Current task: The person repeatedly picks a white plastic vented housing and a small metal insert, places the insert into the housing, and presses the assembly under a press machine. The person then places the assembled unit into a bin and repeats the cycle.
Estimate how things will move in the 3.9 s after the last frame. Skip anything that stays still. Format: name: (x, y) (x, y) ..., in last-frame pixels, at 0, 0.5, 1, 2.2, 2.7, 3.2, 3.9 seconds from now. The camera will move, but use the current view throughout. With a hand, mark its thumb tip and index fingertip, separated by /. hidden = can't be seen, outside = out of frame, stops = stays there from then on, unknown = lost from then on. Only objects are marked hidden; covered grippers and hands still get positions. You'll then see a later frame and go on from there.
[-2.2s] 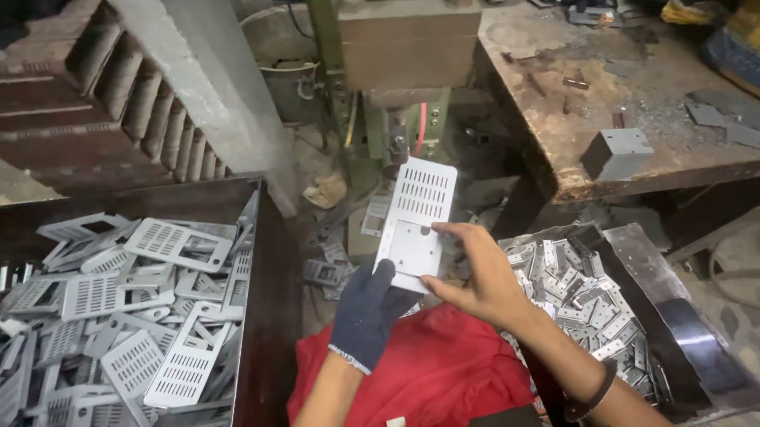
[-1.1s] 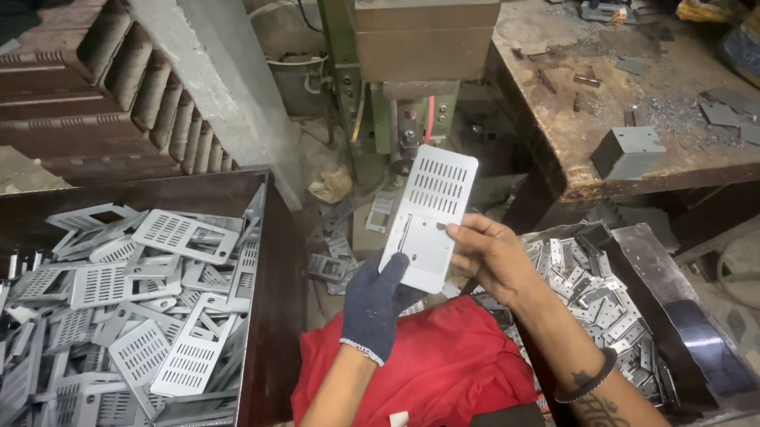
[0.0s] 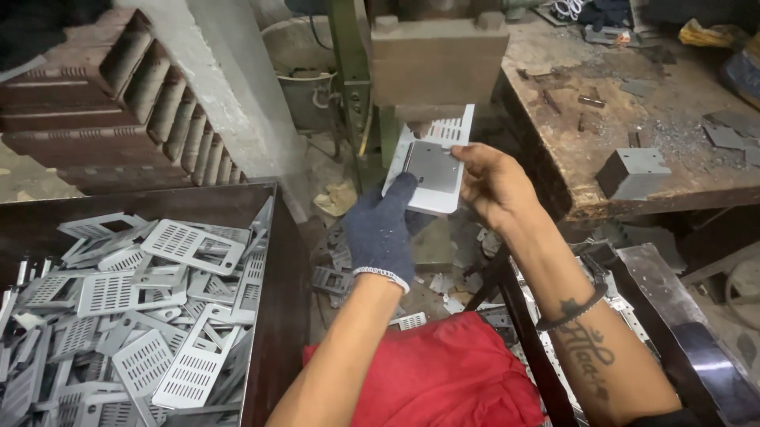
white vented housing panel: (430, 160) (426, 168) (427, 159) (441, 144) hidden hidden hidden
small square grey metal plate: (432, 167) (430, 169) (431, 158) (440, 145) hidden hidden hidden
white vented housing panel: (197, 357) (197, 357) (197, 357) (197, 357) (209, 351) (158, 273) (355, 281)
left hand: (403, 177)/(410, 173) (402, 181)/(406, 171) (405, 167)/(405, 158) (302, 214)/(299, 202) (205, 347)/(166, 342) (173, 292)/(178, 289) (342, 296)/(356, 289)
right hand: (461, 153)/(460, 149) (458, 152)/(457, 149) (460, 140)/(459, 138) (477, 140)/(477, 135) unknown

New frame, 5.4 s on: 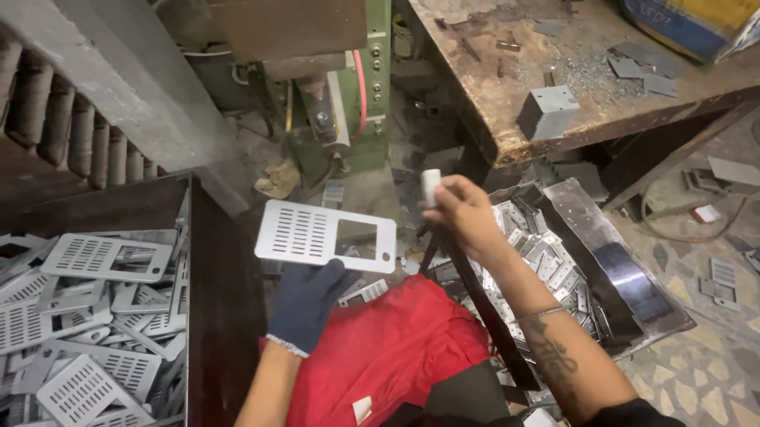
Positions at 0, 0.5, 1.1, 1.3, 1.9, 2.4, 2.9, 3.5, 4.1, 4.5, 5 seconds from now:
white vented housing panel: (327, 236) (325, 232) (315, 220) (313, 228) (302, 231) (294, 207) (284, 200) (272, 186) (260, 127) (260, 97) (264, 102)
small metal hinge: (431, 187) (358, 251) (358, 252) (344, 253) (330, 251) (339, 222) (332, 215) (325, 200) (321, 138) (319, 103) (322, 107)
left hand: (333, 266)/(332, 248) (337, 263)/(341, 246) (318, 252)/(327, 241) (312, 251)/(322, 242) (297, 245)/(307, 234) (289, 233)/(293, 214) (283, 233)/(294, 234) (279, 217)/(290, 212) (273, 153)/(280, 143) (274, 111)/(284, 109) (271, 119)/(284, 114)
right hand: (441, 190)/(436, 188) (368, 256)/(367, 244) (358, 257)/(355, 242) (350, 261)/(349, 248) (363, 248)/(369, 233) (381, 228)/(376, 227) (377, 222)/(372, 219) (373, 205)/(368, 206) (371, 140)/(373, 148) (366, 102)/(368, 106) (365, 104)/(368, 111)

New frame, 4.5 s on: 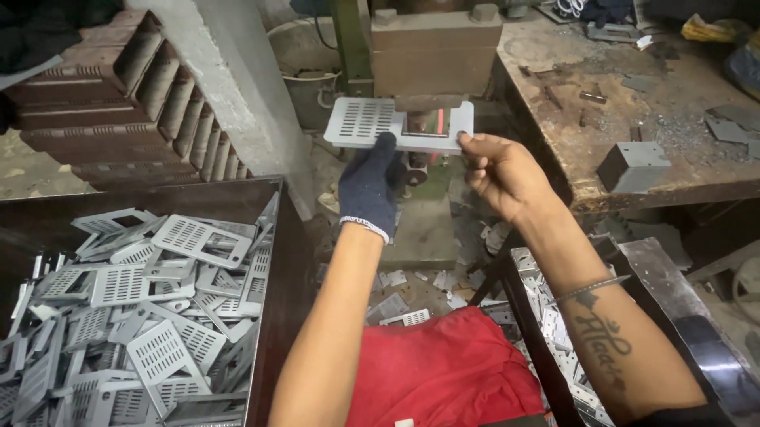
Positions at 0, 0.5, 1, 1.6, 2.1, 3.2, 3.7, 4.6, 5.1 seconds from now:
white vented housing panel: (399, 125) (399, 129) (399, 129) (406, 130) (415, 129) (398, 126) (391, 128) (389, 375) (407, 301)
small square grey metal plate: (642, 154) (642, 154) (642, 154) (642, 154) (642, 154) (642, 154) (642, 154) (662, 156) (621, 141)
left hand: (387, 136)/(394, 136) (381, 143)/(390, 140) (362, 139)/(365, 140) (349, 137)/(364, 141) (361, 133)/(370, 139) (351, 131)/(360, 134) (345, 132)/(354, 131) (309, 338)/(319, 321) unknown
right hand: (467, 137)/(469, 141) (466, 139)/(468, 146) (468, 138)/(467, 141) (467, 139)/(469, 144) (483, 143)/(486, 149) (463, 142)/(465, 147) (471, 149)/(466, 156) (635, 171)/(694, 164) (609, 161)/(657, 148)

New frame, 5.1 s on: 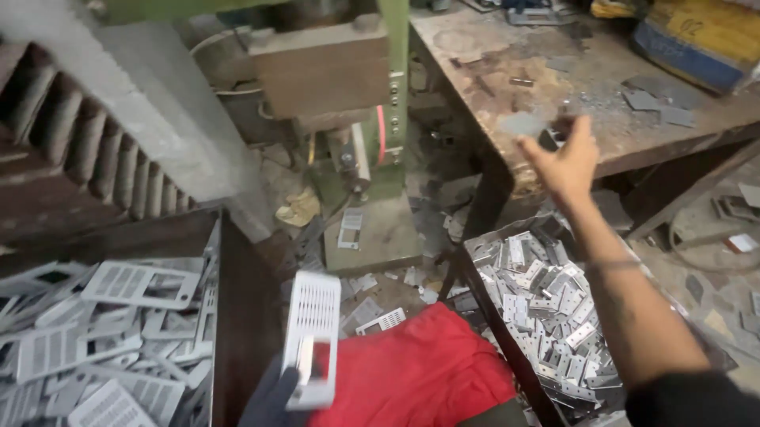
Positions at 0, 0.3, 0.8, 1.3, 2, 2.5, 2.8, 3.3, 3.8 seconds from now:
white vented housing panel: (353, 312) (356, 259) (358, 246) (368, 250) (370, 251) (368, 255) (370, 253) (405, 222) (357, 165)
small metal hinge: hidden (350, 278) (346, 268) (351, 269) (352, 273) (351, 277) (353, 276) (384, 244) (335, 167)
small square grey metal plate: (526, 125) (371, 256) (356, 279) (361, 281) (363, 285) (361, 289) (364, 287) (397, 258) (350, 173)
right hand: (524, 142)/(563, 125) (397, 271)/(413, 218) (392, 296)/(395, 235) (399, 240)/(398, 223) (396, 248)/(392, 236) (396, 251)/(391, 237) (397, 250)/(392, 237) (432, 222)/(427, 209) (383, 135)/(379, 133)

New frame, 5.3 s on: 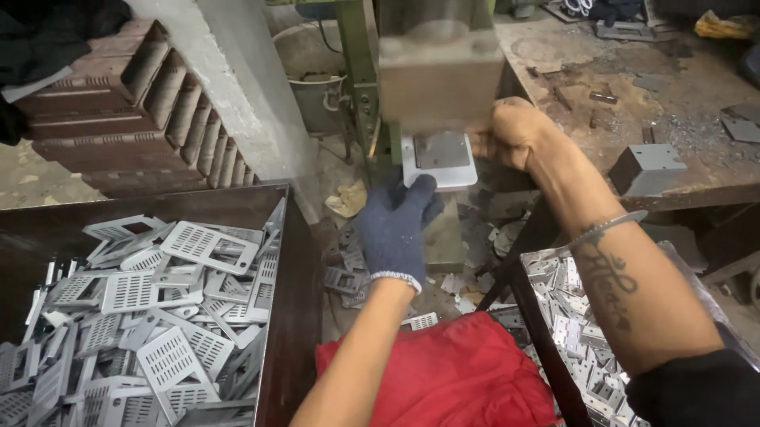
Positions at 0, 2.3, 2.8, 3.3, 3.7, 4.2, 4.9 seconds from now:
white vented housing panel: hidden hidden (160, 350) (400, 299) (420, 264) (429, 296) (427, 293)
left hand: (424, 181)/(414, 167) (257, 364)/(273, 353) (105, 366)/(87, 379) (320, 296)/(316, 287) (386, 290)/(389, 275) (407, 265)/(403, 240) (423, 311)/(424, 290)

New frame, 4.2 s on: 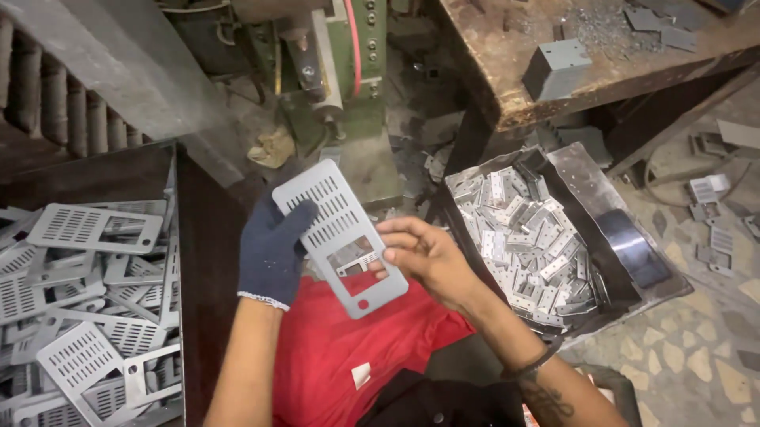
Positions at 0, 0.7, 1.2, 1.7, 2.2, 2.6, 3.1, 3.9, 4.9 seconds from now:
white vented housing panel: (340, 238) (344, 235) (327, 217) (322, 220) (316, 212) (319, 206) (300, 191) (292, 157) (270, 58)
small metal hinge: hidden hidden (485, 179) (419, 185) (352, 221) (344, 230) (332, 202) (330, 169) (310, 70)
left hand: (309, 209)/(304, 182) (341, 254)/(340, 232) (332, 248)/(339, 233) (323, 250)/(327, 227) (332, 244)/(328, 221) (331, 242)/(329, 220) (305, 218)/(301, 199) (285, 194)/(288, 175) (255, 71)/(270, 86)
right hand: (396, 247)/(380, 227) (492, 219)/(497, 213) (486, 195)/(491, 166) (422, 188)/(423, 162) (369, 228)/(357, 200) (360, 238)/(349, 223) (376, 210)/(370, 202) (384, 175)/(376, 168) (359, 57)/(358, 57)

